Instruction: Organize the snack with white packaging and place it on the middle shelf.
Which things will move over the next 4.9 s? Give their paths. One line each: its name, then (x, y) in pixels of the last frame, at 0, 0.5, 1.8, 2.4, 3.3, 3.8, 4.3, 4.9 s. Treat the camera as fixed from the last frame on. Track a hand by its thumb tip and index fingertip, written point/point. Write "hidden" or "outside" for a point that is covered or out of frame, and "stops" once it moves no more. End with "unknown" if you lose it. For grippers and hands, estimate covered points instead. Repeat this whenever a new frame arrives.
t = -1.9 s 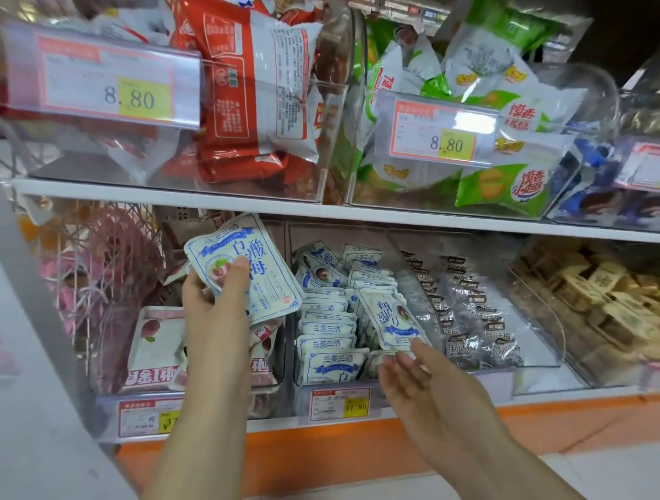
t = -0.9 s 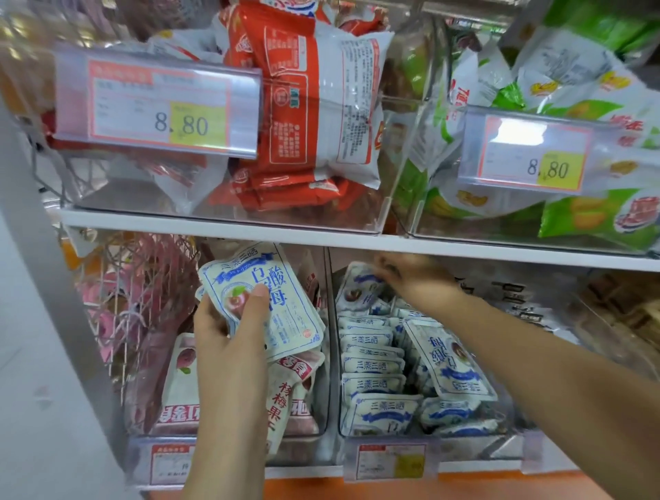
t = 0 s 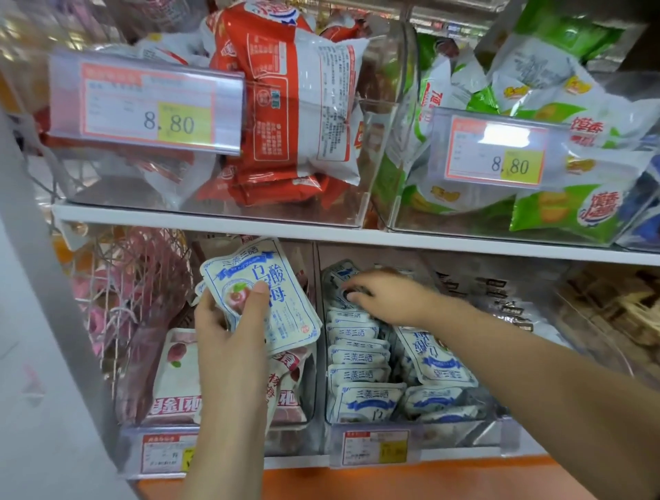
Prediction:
bunch of white and blue plum packets: (261, 294) (260, 293) (264, 289) (263, 293) (269, 295) (263, 296) (278, 303) (268, 301)
white and blue plum packet: (348, 295) (348, 295) (360, 284) (376, 324) (361, 357) stops
white and blue plum packet: hidden (340, 277) (340, 277) (340, 277) (343, 280) (418, 306) (447, 351) (442, 362)
left hand: (262, 283)/(238, 270) (259, 281)/(234, 268) (268, 273)/(235, 265) (265, 283)/(241, 270) (270, 282)/(239, 271) (265, 286)/(236, 273) (283, 293)/(254, 280) (273, 285)/(243, 274)
right hand: (348, 293)/(341, 288) (362, 333)/(344, 332) (357, 279)/(364, 289) (401, 309)/(408, 310) (347, 261)/(348, 259) (423, 269)/(422, 280) (491, 397)/(483, 383) (341, 271)/(338, 279)

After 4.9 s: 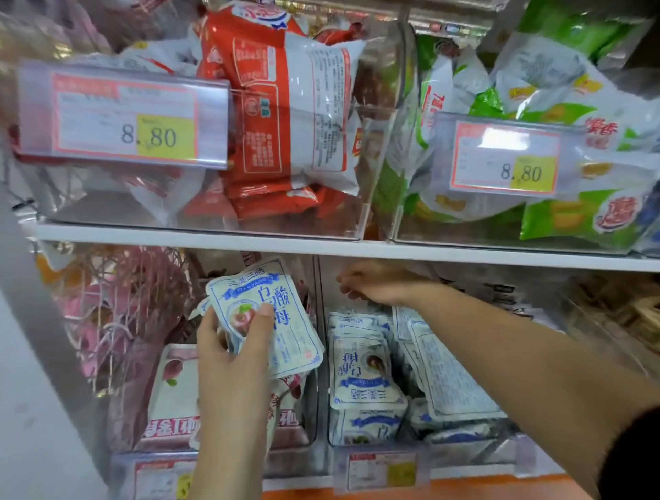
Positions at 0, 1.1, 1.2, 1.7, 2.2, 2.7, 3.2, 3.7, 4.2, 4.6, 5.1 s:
bunch of white and blue plum packets: (265, 318) (255, 312) (255, 311) (254, 310) (259, 310) (262, 309) (261, 309) (269, 312) (276, 310) (337, 339) (434, 424)
left hand: (269, 301)/(238, 289) (259, 300)/(231, 287) (259, 300)/(231, 287) (256, 300)/(229, 287) (263, 297)/(230, 286) (264, 298)/(233, 286) (267, 294)/(232, 286) (271, 294)/(217, 277) (287, 293)/(224, 275) (364, 335)/(308, 278) (469, 473)/(430, 343)
right hand: (341, 280)/(339, 289) (335, 344)/(325, 303) (335, 340)/(324, 298) (345, 311)/(345, 298) (370, 308)/(346, 303) (338, 333)/(333, 327) (350, 319)/(350, 325) (353, 313)/(359, 323) (361, 313)/(347, 317) (382, 326)/(359, 275) (457, 441)/(416, 387)

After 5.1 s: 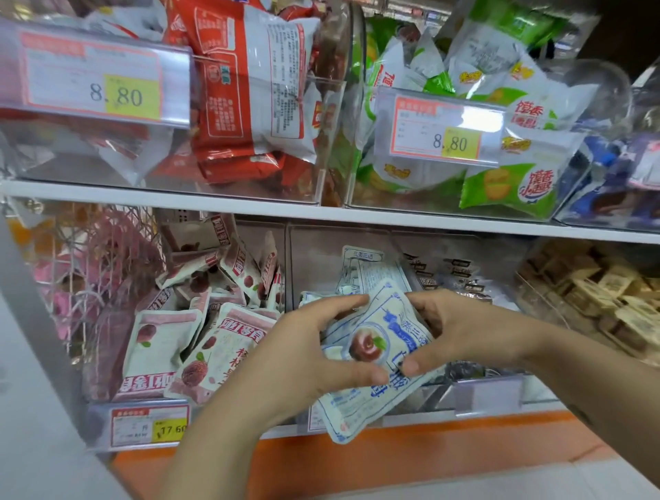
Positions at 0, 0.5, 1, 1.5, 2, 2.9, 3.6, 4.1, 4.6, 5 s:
bunch of white and blue plum packets: (376, 356) (379, 334) (329, 252) (313, 272) (317, 261) stops
white and blue plum packet: (405, 336) (405, 336) (405, 336) (405, 336) (405, 336) (414, 292) (352, 270) (328, 278) (319, 274) (329, 287)
left hand: (400, 389)/(380, 295) (376, 312)/(358, 262) (283, 294)/(288, 276) (268, 286)/(274, 272) (295, 299)/(300, 280) (325, 296)/(324, 277) (288, 285)/(272, 261) (284, 304)/(289, 279) (283, 303)/(287, 278) (285, 306)/(292, 281)
right hand: (400, 376)/(369, 336) (391, 359)/(372, 310) (326, 262)/(333, 242) (322, 274)/(309, 241) (385, 303)/(377, 284) (435, 286)/(417, 294) (362, 276)/(363, 263) (325, 254)/(318, 256) (312, 259)/(306, 255) (332, 344)/(311, 323)

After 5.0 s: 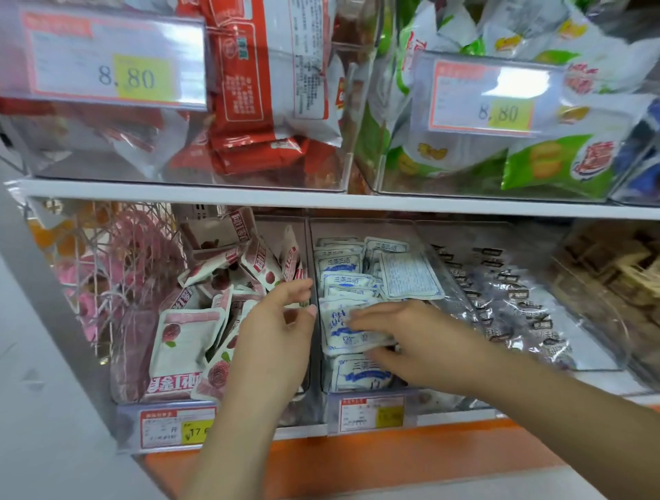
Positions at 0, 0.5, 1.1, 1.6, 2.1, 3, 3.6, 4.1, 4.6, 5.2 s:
white and blue plum packet: (409, 276) (404, 275) (400, 274) (418, 264) (496, 388) (282, 338) (272, 331) (318, 320) (433, 326) (454, 336)
white and blue plum packet: (353, 325) (400, 322) (311, 294) (311, 294) (342, 335) (269, 320) (263, 323) (309, 318) (415, 325) (440, 335)
left hand: (310, 302)/(316, 276) (395, 324)/(390, 286) (302, 273)/(275, 240) (290, 291)/(302, 271) (358, 305)/(353, 288) (283, 309)/(304, 299) (274, 304)/(283, 289) (314, 308)/(313, 286) (431, 327)/(431, 303) (444, 335)/(439, 323)
right hand: (361, 341)/(338, 319) (422, 275)/(420, 272) (395, 301)/(385, 250) (415, 248)/(416, 251) (531, 334)/(526, 351) (361, 346)/(350, 347) (358, 368)/(342, 368) (440, 353)/(440, 347) (462, 394)/(427, 358) (478, 376)/(467, 334)

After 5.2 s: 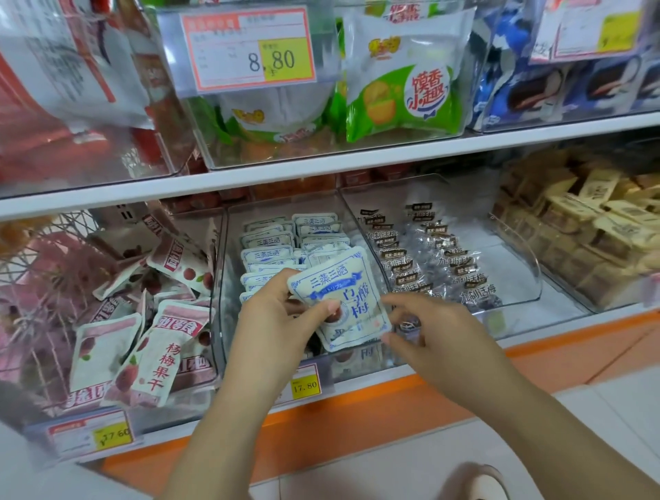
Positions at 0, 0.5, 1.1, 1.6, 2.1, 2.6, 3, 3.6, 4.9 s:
white and blue plum packet: (339, 277) (339, 277) (339, 277) (339, 277) (339, 277) (339, 269) (343, 250) (311, 263) (261, 336)
white and blue plum packet: (341, 299) (358, 330) (357, 333) (352, 332) stops
white and blue plum packet: (339, 300) (358, 327) (356, 328) (351, 325) (346, 321) stops
left hand: (335, 300)/(328, 289) (344, 337)/(350, 323) (348, 322)/(334, 350) (334, 324)/(333, 336) (331, 289)/(322, 267) (324, 289)/(327, 274) (325, 272)/(326, 255) (255, 313)/(261, 292) (238, 326)/(238, 328)
right hand: (378, 333)/(368, 294) (371, 328)/(362, 310) (376, 332)/(372, 323) (380, 337)/(371, 336) (373, 314)/(365, 306) (378, 299)/(368, 294) (368, 273)/(364, 261) (310, 264)/(302, 262) (246, 335)/(282, 352)

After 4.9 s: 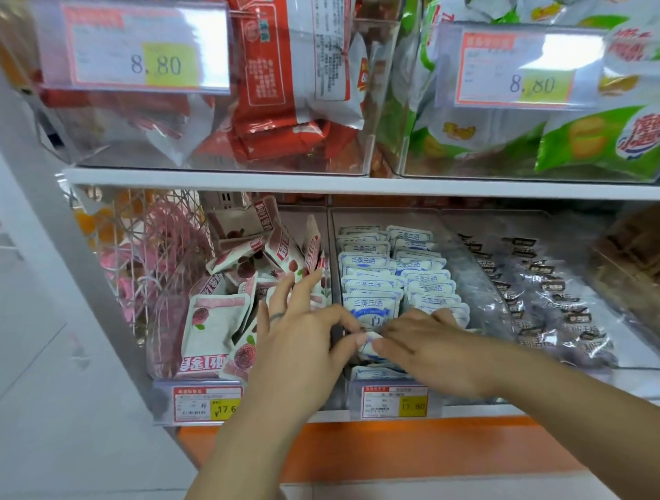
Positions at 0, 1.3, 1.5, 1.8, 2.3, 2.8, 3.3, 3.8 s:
white and blue plum packet: (373, 343) (384, 347) (381, 338) (381, 335) (384, 337) (388, 340) hidden hidden
left hand: (366, 330)/(362, 332) (371, 333)/(370, 337) (361, 323)/(367, 323) (363, 310)/(376, 308) (372, 372)/(371, 350) (370, 350)/(370, 334) (367, 374)/(361, 372) (368, 337)/(383, 299)
right hand: (368, 340)/(392, 364) (403, 358)/(399, 356) (401, 349)/(394, 354) (398, 343)/(392, 350) (401, 363)/(401, 355) (402, 300)/(396, 295) (385, 322)/(387, 332) (391, 284)/(379, 277)

